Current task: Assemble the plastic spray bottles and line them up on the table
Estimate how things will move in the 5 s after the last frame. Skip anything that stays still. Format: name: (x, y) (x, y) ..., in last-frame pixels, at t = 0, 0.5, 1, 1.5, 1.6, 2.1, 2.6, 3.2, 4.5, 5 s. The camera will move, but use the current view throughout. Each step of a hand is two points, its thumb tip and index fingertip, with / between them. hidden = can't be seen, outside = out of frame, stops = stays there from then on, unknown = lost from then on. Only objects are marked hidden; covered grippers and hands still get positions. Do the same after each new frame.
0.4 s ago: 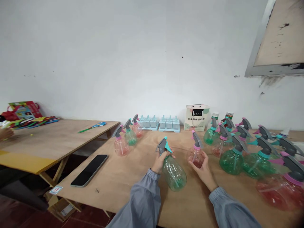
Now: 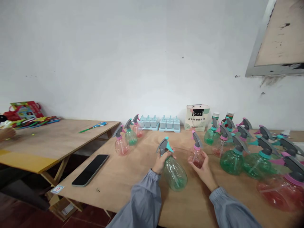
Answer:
green spray bottle: (173, 168) (127, 161) (108, 159) (111, 156) (111, 155) (111, 154) (112, 153) (111, 154) stops
pink spray bottle: (196, 154) (195, 155) (195, 154) (194, 154) (195, 154) (195, 154) (195, 154) (195, 154) (185, 160) (177, 159)
left hand: (172, 151)/(172, 148) (130, 150)/(127, 146) (110, 149)/(109, 148) (111, 145)/(110, 145) (112, 144)/(110, 145) (105, 146)/(104, 147) (107, 144)/(105, 145) (103, 148)/(100, 146) (191, 156)/(178, 136) (180, 150)/(177, 141)
right hand: (190, 161)/(201, 151) (189, 162)/(200, 151) (189, 162)/(199, 151) (189, 162)/(199, 151) (189, 162)/(199, 151) (189, 162)/(199, 151) (189, 162)/(199, 151) (189, 163)/(199, 151) (182, 170)/(189, 155) (226, 154)/(253, 151)

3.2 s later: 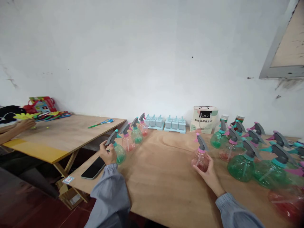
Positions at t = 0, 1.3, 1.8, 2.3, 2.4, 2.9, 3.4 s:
pink spray bottle: (201, 156) (191, 162) (182, 161) (181, 159) (180, 158) (179, 158) hidden
green spray bottle: (242, 163) (242, 163) (242, 162) (222, 160) (210, 161) stops
left hand: (111, 144)/(108, 142) (198, 159)/(185, 138) (186, 152)/(183, 142) (182, 145)/(181, 144) (178, 143)/(179, 142) (175, 143)/(174, 143) unknown
right hand: (194, 165)/(206, 154) (187, 172)/(195, 157) (236, 159)/(267, 158) (215, 160)/(235, 156) (205, 161)/(219, 155) stops

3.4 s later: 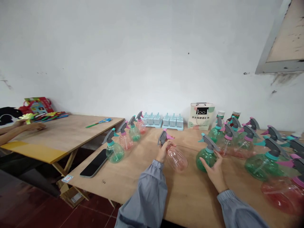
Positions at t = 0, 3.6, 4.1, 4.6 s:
green spray bottle: (206, 156) (204, 157) (193, 157) (176, 160)
right hand: (201, 158)/(214, 151) (199, 160)/(211, 153) (191, 164)/(197, 153) (221, 144)/(241, 139)

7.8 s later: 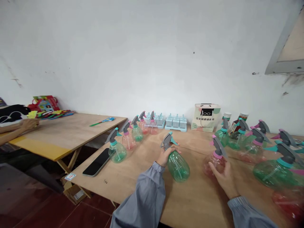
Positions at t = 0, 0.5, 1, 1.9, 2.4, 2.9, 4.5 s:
green spray bottle: (177, 162) (177, 162) (177, 162) (176, 161) (153, 149) (152, 147) (148, 132)

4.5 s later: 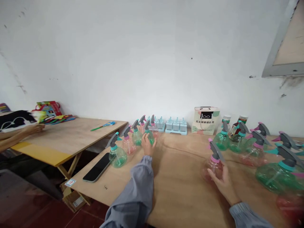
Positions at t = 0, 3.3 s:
pink spray bottle: (214, 165) (179, 171)
green spray bottle: (222, 138) (213, 166)
left hand: (155, 138)/(152, 133) (177, 153)/(177, 151)

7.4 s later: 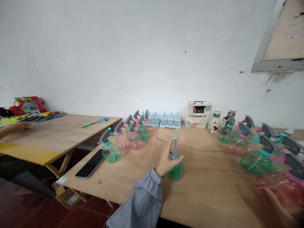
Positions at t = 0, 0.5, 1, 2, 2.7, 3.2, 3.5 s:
green spray bottle: (175, 164) (174, 165) (173, 161) (173, 161) (174, 163) (158, 157) (128, 153)
pink spray bottle: hidden hidden (214, 156) (201, 155) stops
left hand: (182, 157)/(175, 139) (179, 157)/(177, 146) (177, 148)/(176, 137) (175, 148)/(174, 146) (179, 150)/(178, 143) (161, 143)/(158, 137) (130, 140)/(128, 139)

